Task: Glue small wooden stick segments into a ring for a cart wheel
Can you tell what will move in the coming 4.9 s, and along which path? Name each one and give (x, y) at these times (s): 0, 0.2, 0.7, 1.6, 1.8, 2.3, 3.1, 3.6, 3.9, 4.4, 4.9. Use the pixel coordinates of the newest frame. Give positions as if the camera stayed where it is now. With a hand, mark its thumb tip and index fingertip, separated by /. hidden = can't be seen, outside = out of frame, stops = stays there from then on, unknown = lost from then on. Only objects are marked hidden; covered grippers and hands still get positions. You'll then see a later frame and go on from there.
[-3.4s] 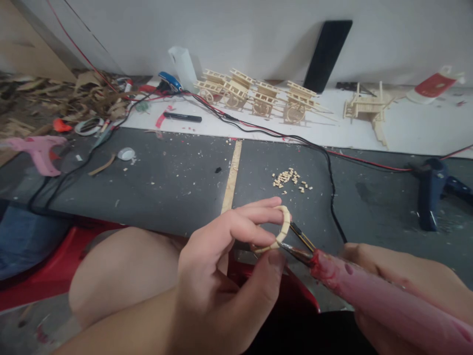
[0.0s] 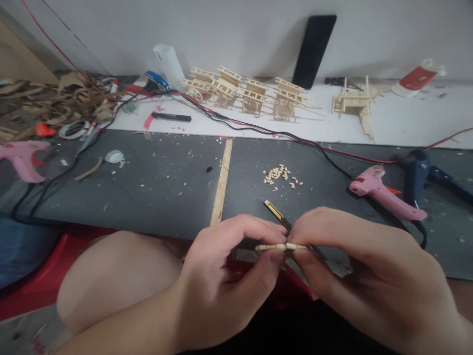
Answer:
small wooden segmented ring: (281, 248) (280, 249) (281, 250) (280, 252) (281, 258) (273, 256) (273, 244) (271, 247) (262, 235) (259, 222) (259, 218)
left hand: (278, 251)/(288, 250) (279, 251)/(286, 249) (279, 253)/(286, 249) (277, 248)/(285, 240) (278, 251)/(284, 242) (275, 241)/(275, 241) (268, 239)/(273, 239) (261, 234)/(267, 235) (253, 223)/(255, 224) (248, 215)/(250, 215) (253, 220)/(256, 224)
right hand: (297, 246)/(293, 268) (298, 248)/(292, 266) (298, 249)/(294, 268) (295, 245)/(289, 263) (291, 243)/(288, 259) (286, 244)/(280, 248) (270, 252)/(275, 270) (272, 278)/(275, 272) (282, 272)/(264, 241) (301, 236)/(286, 239) (265, 251)/(249, 222)

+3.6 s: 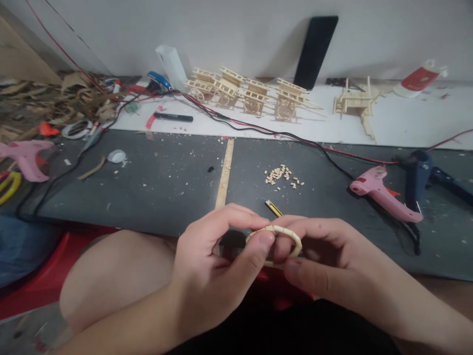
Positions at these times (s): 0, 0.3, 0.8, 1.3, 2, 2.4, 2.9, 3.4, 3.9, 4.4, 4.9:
small wooden segmented ring: (275, 246) (265, 234) (262, 221) (262, 217) (260, 219) (259, 219) (259, 219) (260, 221) (261, 220) (258, 222) (258, 225)
left hand: (264, 233)/(271, 234) (256, 222)/(259, 223) (251, 214)/(254, 214) (256, 219)/(259, 223) (253, 212)/(253, 217) (255, 213)/(253, 216) (256, 212)/(254, 215) (256, 214)/(255, 217) (257, 218)/(259, 223) (256, 219)/(255, 223) (257, 222)/(256, 226)
right hand: (276, 276)/(279, 271) (286, 270)/(267, 240) (304, 235)/(289, 238) (268, 250)/(252, 221) (283, 246)/(279, 256) (273, 277)/(277, 254) (299, 261)/(300, 279) (298, 255)/(302, 289) (275, 253)/(257, 244) (308, 266)/(302, 283) (342, 281)/(319, 299)

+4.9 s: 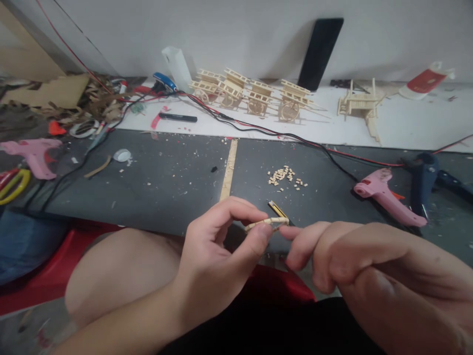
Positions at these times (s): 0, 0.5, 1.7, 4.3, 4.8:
right hand: (363, 280)/(336, 299) (303, 246)/(304, 284) (317, 253)/(319, 266) unknown

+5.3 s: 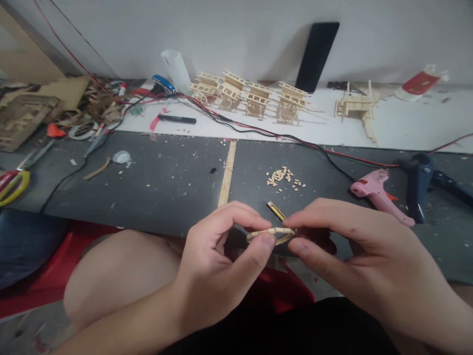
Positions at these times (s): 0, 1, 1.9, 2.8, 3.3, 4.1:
small wooden segmented ring: (271, 236) (273, 248) (274, 249) (275, 248) (274, 246) (281, 258)
left hand: (266, 231)/(270, 233) (268, 246)/(281, 242) (268, 245)/(283, 240) (268, 245)/(279, 244) (270, 242)/(280, 246) (270, 256)/(297, 255)
right hand: (289, 235)/(283, 237) (290, 240)/(290, 260) (289, 239)/(291, 258) (292, 242)/(289, 262) (294, 242)/(290, 263) (295, 249)/(291, 271)

